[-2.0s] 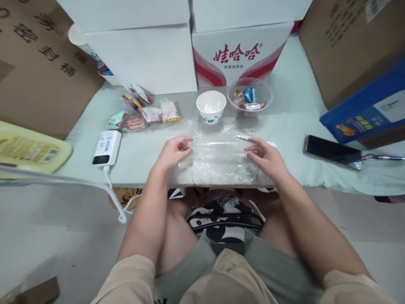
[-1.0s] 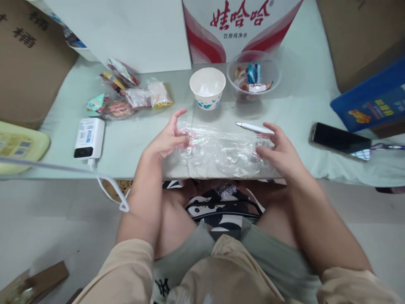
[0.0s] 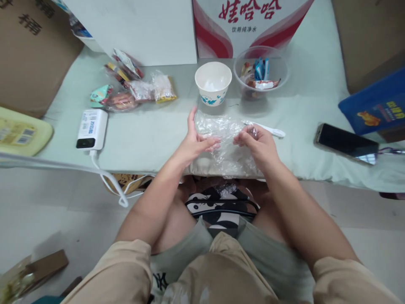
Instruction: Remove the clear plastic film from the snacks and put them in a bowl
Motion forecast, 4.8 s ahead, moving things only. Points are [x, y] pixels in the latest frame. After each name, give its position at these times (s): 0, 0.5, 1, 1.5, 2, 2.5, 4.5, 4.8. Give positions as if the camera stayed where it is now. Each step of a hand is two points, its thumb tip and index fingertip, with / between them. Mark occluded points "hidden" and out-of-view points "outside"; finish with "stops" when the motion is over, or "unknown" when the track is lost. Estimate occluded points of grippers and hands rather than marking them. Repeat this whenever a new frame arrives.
clear plastic film: [223, 147] [221, 150] [224, 151] [231, 137] [229, 142] [230, 128] hidden [221, 92]
left hand: [221, 139]/[198, 112] [213, 154]/[210, 127] [212, 147]/[209, 145] [221, 138]/[215, 134] [213, 134]/[211, 132] [211, 136]/[202, 123] unknown
right hand: [236, 132]/[240, 135] [234, 143]/[234, 125] [237, 142]/[239, 143] [238, 138]/[242, 129] [251, 138]/[245, 134] [244, 135]/[249, 126] [226, 132]/[223, 131] [209, 135]/[205, 136]

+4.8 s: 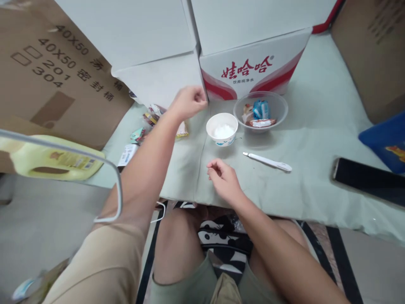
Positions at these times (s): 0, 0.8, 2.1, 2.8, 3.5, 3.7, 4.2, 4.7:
yellow snack packet: [182, 130] [187, 125] [211, 168] [210, 169] [222, 176] [220, 178] [228, 181] [235, 162]
clear plastic film: [181, 127] [183, 125] [213, 168] [213, 171] [222, 176] [219, 177] [226, 184] [235, 164]
left hand: [204, 107]/[205, 104] [210, 141]/[208, 129] [210, 165]/[208, 158] [210, 157]/[209, 157] [225, 172]/[226, 174] [221, 173]/[220, 169] [230, 183]/[226, 161] [242, 179]/[235, 159]
right hand: [210, 169]/[207, 170] [213, 162]/[214, 158] [220, 175]/[220, 164] [224, 176]/[223, 176] [224, 170]/[229, 165] [223, 173]/[229, 155] [232, 184]/[233, 169] [235, 175]/[242, 169]

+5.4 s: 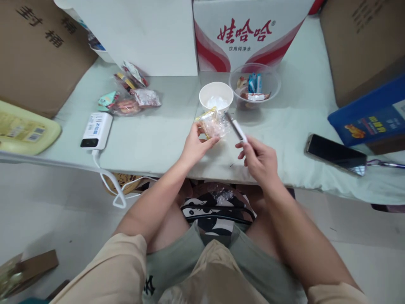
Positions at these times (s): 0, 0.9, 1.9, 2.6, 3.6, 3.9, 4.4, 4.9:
yellow snack packet: [211, 126] [225, 136] [220, 144] [209, 142] [222, 147] [212, 160] [250, 116] [263, 75]
clear plastic film: [214, 126] [227, 137] [210, 136] [203, 134] [200, 151] [194, 154] [187, 136] [186, 140]
white utility knife: [239, 132] [250, 137] [247, 139] stops
left hand: [220, 137]/[207, 125] [228, 145]/[217, 125] [198, 120]/[198, 125] [215, 147]/[204, 148] [158, 108]/[180, 111] [183, 116]/[180, 129] [150, 116]/[148, 121] [157, 114]/[156, 121]
right hand: [245, 138]/[237, 137] [254, 142]/[251, 132] [239, 149]/[228, 147] [216, 172]/[209, 171] [248, 136]/[221, 137] [210, 157]/[209, 148] [250, 117]/[260, 111] [261, 69]/[274, 71]

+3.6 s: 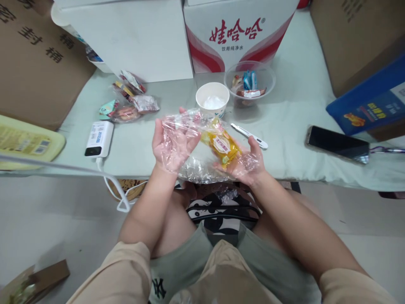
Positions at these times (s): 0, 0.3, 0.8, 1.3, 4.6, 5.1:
yellow snack packet: [221, 144] [214, 158] [257, 113] [266, 72] [265, 78] [265, 78]
clear plastic film: [201, 150] [195, 153] [187, 137] [186, 141] [198, 149] [186, 149]
left hand: [157, 111]/[178, 113] [182, 117]/[180, 130] [150, 120]/[148, 125] [157, 117]/[156, 125] [167, 114]/[175, 122] unknown
right hand: [247, 132]/[221, 135] [211, 156]/[209, 148] [248, 113]/[257, 107] [256, 66]/[269, 67] unknown

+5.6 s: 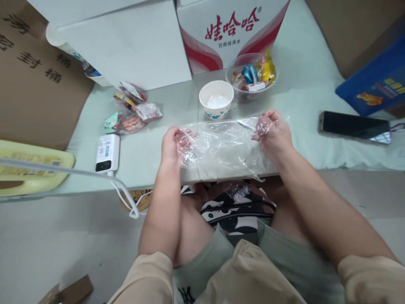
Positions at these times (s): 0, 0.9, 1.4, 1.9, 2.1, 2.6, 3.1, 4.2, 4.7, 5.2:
clear plastic film: [224, 148] [229, 148] [221, 146] [222, 157] [223, 156] [223, 151] [226, 149] [221, 143] [224, 178] [219, 166]
right hand: [252, 118]/[263, 120] [249, 127]/[258, 111] [252, 131]/[260, 112] [255, 143]/[255, 125] [262, 137]/[261, 125] [263, 138]/[263, 126] [272, 131]/[269, 133] [254, 140]/[260, 116] [241, 151]/[238, 141] [228, 163]/[237, 161]

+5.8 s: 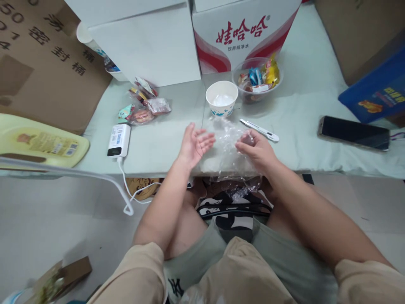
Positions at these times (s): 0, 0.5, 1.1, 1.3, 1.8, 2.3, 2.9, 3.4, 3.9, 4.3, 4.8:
clear plastic film: [230, 152] [235, 147] [236, 153] [229, 151] [229, 146] [222, 150] [230, 139] [228, 140] [229, 142] [229, 139] [233, 139]
left hand: [197, 117]/[210, 126] [229, 130]/[234, 131] [226, 132]/[225, 130] [222, 131]/[216, 122] [217, 143]/[220, 132] [214, 130]/[212, 133] [222, 137]/[223, 136] [219, 137]/[218, 134] [218, 148]/[220, 131] [216, 143]/[215, 125] [235, 149]/[233, 128]
right hand: [232, 145]/[242, 143] [241, 132]/[252, 136] [248, 130]/[257, 122] [249, 131]/[263, 113] [244, 142]/[242, 133] [239, 144]/[245, 124] [242, 136]/[247, 137] [243, 138]/[241, 131] [240, 143]/[250, 127] [240, 139]/[246, 136] [231, 148]/[235, 147]

